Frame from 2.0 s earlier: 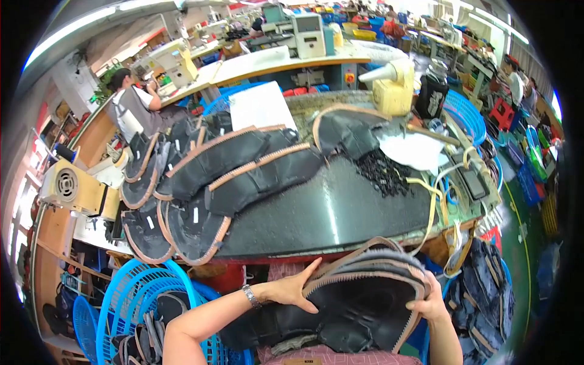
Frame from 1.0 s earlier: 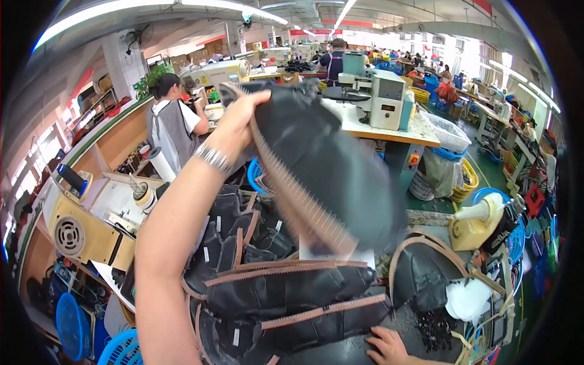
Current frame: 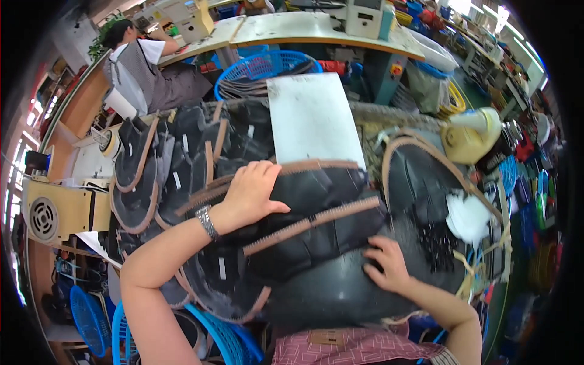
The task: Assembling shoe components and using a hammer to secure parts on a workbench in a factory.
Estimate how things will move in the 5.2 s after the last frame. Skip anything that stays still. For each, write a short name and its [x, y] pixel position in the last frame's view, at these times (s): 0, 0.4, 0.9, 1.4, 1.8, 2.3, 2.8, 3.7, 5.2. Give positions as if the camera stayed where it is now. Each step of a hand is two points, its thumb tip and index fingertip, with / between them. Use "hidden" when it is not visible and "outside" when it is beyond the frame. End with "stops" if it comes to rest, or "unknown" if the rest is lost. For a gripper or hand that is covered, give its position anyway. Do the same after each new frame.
long black leather heel piece with tan trim: [315, 239] [319, 257] [345, 309] [348, 301] [356, 310] [359, 313] [356, 313] [327, 325] [332, 332]
black leather toe piece with tan trim: [424, 181] [424, 181] [424, 181] [424, 181] [424, 181] [424, 181] [424, 181] [380, 255] [375, 268]
small black zipper slider: hidden hidden hidden hidden [418, 251] [404, 259] [396, 270] hidden hidden
left hand: [283, 210]/[280, 164] [358, 231]/[354, 195] [383, 276]/[391, 246] [388, 258]/[385, 249] [395, 264]/[393, 259] [399, 265]/[396, 262] [397, 263]/[395, 260] [365, 305]/[369, 301] [348, 293]/[349, 294]
right hand: [368, 269]/[368, 254] [362, 230]/[371, 207] [384, 260]/[392, 240] [429, 234]/[431, 226] [416, 256]/[418, 252] [408, 256]/[409, 253] [393, 274]/[404, 270] [374, 274]/[370, 270] [365, 290]/[365, 284]

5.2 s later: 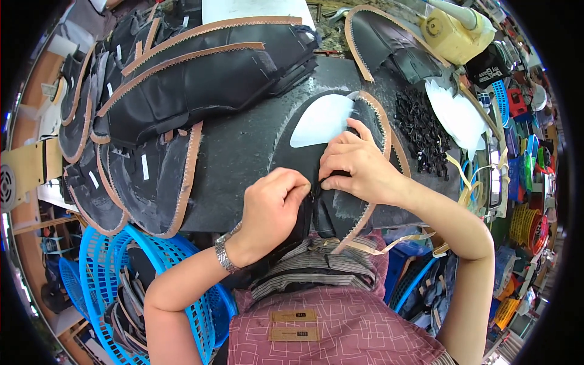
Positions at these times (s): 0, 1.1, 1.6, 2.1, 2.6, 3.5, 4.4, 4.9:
long black leather heel piece with tan trim: [278, 246] [274, 225] [277, 225] [278, 225] [280, 224] [276, 234] [275, 234] [279, 249]
left hand: [304, 190]/[304, 190] [297, 171]/[297, 170] [301, 170]/[298, 172] [300, 173]/[299, 173] [304, 176]/[299, 175] [312, 180]/[309, 182] [319, 176]/[311, 175] [325, 191]/[309, 199]
right hand: [329, 187]/[328, 178] [321, 183]/[293, 133] [322, 185]/[294, 133] [320, 176]/[293, 129] [317, 172]/[303, 130] [329, 206]/[328, 188] [332, 216]/[331, 205] [335, 211]/[332, 199]

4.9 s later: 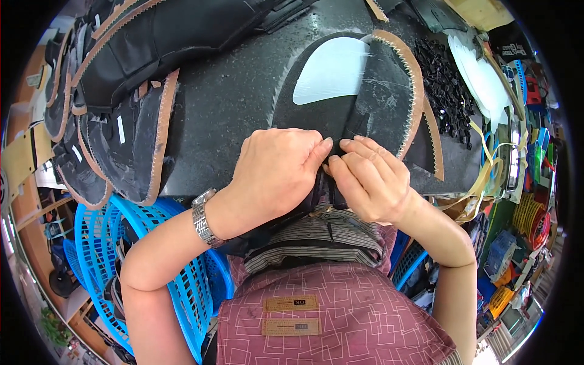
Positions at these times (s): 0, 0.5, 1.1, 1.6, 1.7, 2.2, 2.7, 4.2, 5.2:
long black leather heel piece with tan trim: [269, 217] [284, 205] [278, 205] [281, 203] [283, 203] [285, 211] [284, 206] [281, 212] [259, 259]
black leather toe piece with tan trim: [356, 114] [353, 114] [355, 114] [361, 115] [361, 116] [356, 114] [353, 116] [362, 116] [355, 128]
left hand: [327, 145]/[307, 155] [324, 148]/[315, 146] [322, 139]/[317, 146] [323, 136]/[315, 142] [324, 136]/[315, 142] [327, 143]/[314, 149] [324, 140]/[311, 150] [326, 143]/[316, 143] [314, 141]/[311, 92]
right hand: [339, 171]/[335, 155] [341, 154]/[335, 114] [338, 173]/[330, 153] [340, 180]/[338, 169] [342, 178]/[340, 166] [340, 175]/[340, 163] [341, 182]/[340, 169] [340, 200]/[341, 189] [381, 126]/[386, 110]

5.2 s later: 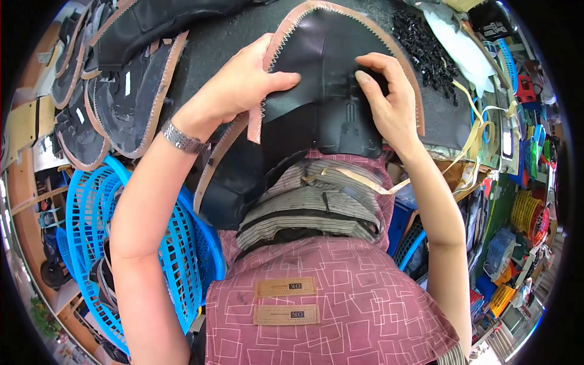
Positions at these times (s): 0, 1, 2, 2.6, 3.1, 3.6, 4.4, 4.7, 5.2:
long black leather heel piece with tan trim: [246, 164] [303, 158] stops
long black leather heel piece with tan trim: [146, 23] [172, 6] [279, 144] [290, 143] [289, 148] [290, 144] [291, 145] [288, 141] [245, 149]
black leather toe piece with tan trim: [342, 82] [352, 192] stops
small black zipper slider: hidden hidden hidden [362, 70] [365, 69] [369, 68] [358, 74] [353, 81] [294, 55]
left hand: [303, 77]/[301, 48] outside [349, 79]/[355, 70] [353, 74]/[353, 70] [344, 71]/[351, 69] [353, 71]/[349, 70] [351, 67]/[347, 67] [349, 68]/[345, 69] [281, 46]/[280, 47]
right hand: [365, 75]/[367, 61] [383, 40]/[384, 30] [393, 54]/[403, 50] [365, 69]/[360, 59] [363, 90]/[352, 67] [370, 69]/[368, 59] [356, 82]/[364, 46] [368, 57]/[372, 24] unknown

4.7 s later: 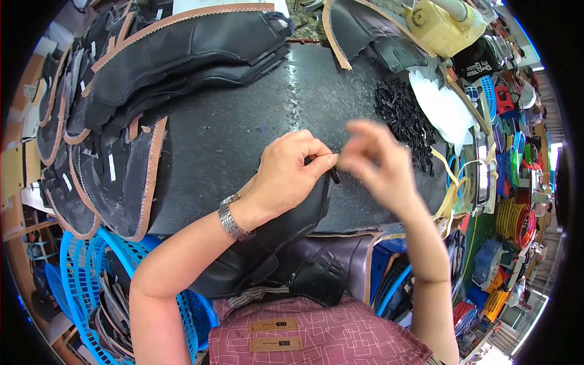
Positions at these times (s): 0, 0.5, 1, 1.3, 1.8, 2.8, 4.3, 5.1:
long black leather heel piece with tan trim: [272, 233] [228, 245] [233, 261] [240, 267] [245, 264] [249, 258] [244, 243] [235, 254]
black leather toe piece with tan trim: [372, 35] outside [310, 145] [318, 160] [333, 180] [335, 196] [324, 202] [332, 195]
small black zipper slider: [335, 173] [278, 158] [292, 206] [295, 209] [289, 213] [289, 196] [276, 198] [282, 211]
left hand: [331, 160]/[327, 159] [264, 147]/[263, 147] [290, 201]/[286, 194] [291, 201]/[289, 191] [289, 196]/[283, 196] [280, 197]/[276, 196] [271, 188]/[266, 189] [284, 185]/[273, 192]
right hand: [351, 145]/[359, 109] outside [301, 141]/[295, 137] [246, 152]/[262, 134] [314, 185]/[306, 153] [302, 196]/[296, 188] [290, 208]/[266, 142] [294, 236]/[286, 221]

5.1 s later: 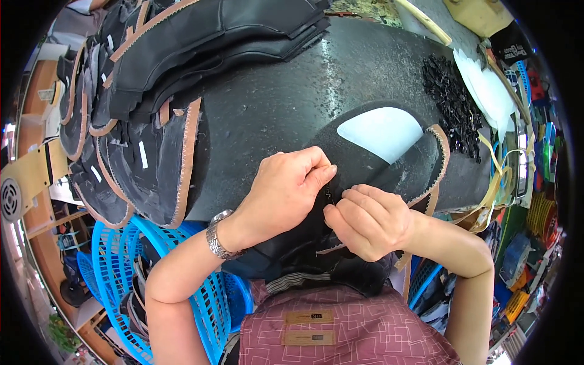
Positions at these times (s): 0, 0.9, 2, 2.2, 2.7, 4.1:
long black leather heel piece with tan trim: [278, 242] [281, 243] [279, 246] [277, 241] [266, 230] [266, 231]
black leather toe piece with tan trim: [360, 274] [360, 274] [360, 274] [360, 274] [360, 274] [371, 253]
black leather toe piece with tan trim: [379, 178] [377, 179] [381, 171] [373, 165] [353, 138] [347, 119]
small black zipper slider: [328, 195] [327, 197] hidden hidden [311, 177] hidden
left hand: [331, 168]/[318, 175] [327, 182]/[314, 184] [328, 171]/[325, 169] [327, 154]/[316, 156] [312, 154]/[304, 151] [296, 134]/[286, 121]
right hand: [341, 222]/[334, 206] [338, 203]/[339, 195] [347, 228]/[345, 215] [340, 190]/[342, 182] [363, 218]/[349, 199] [321, 271]/[323, 267]

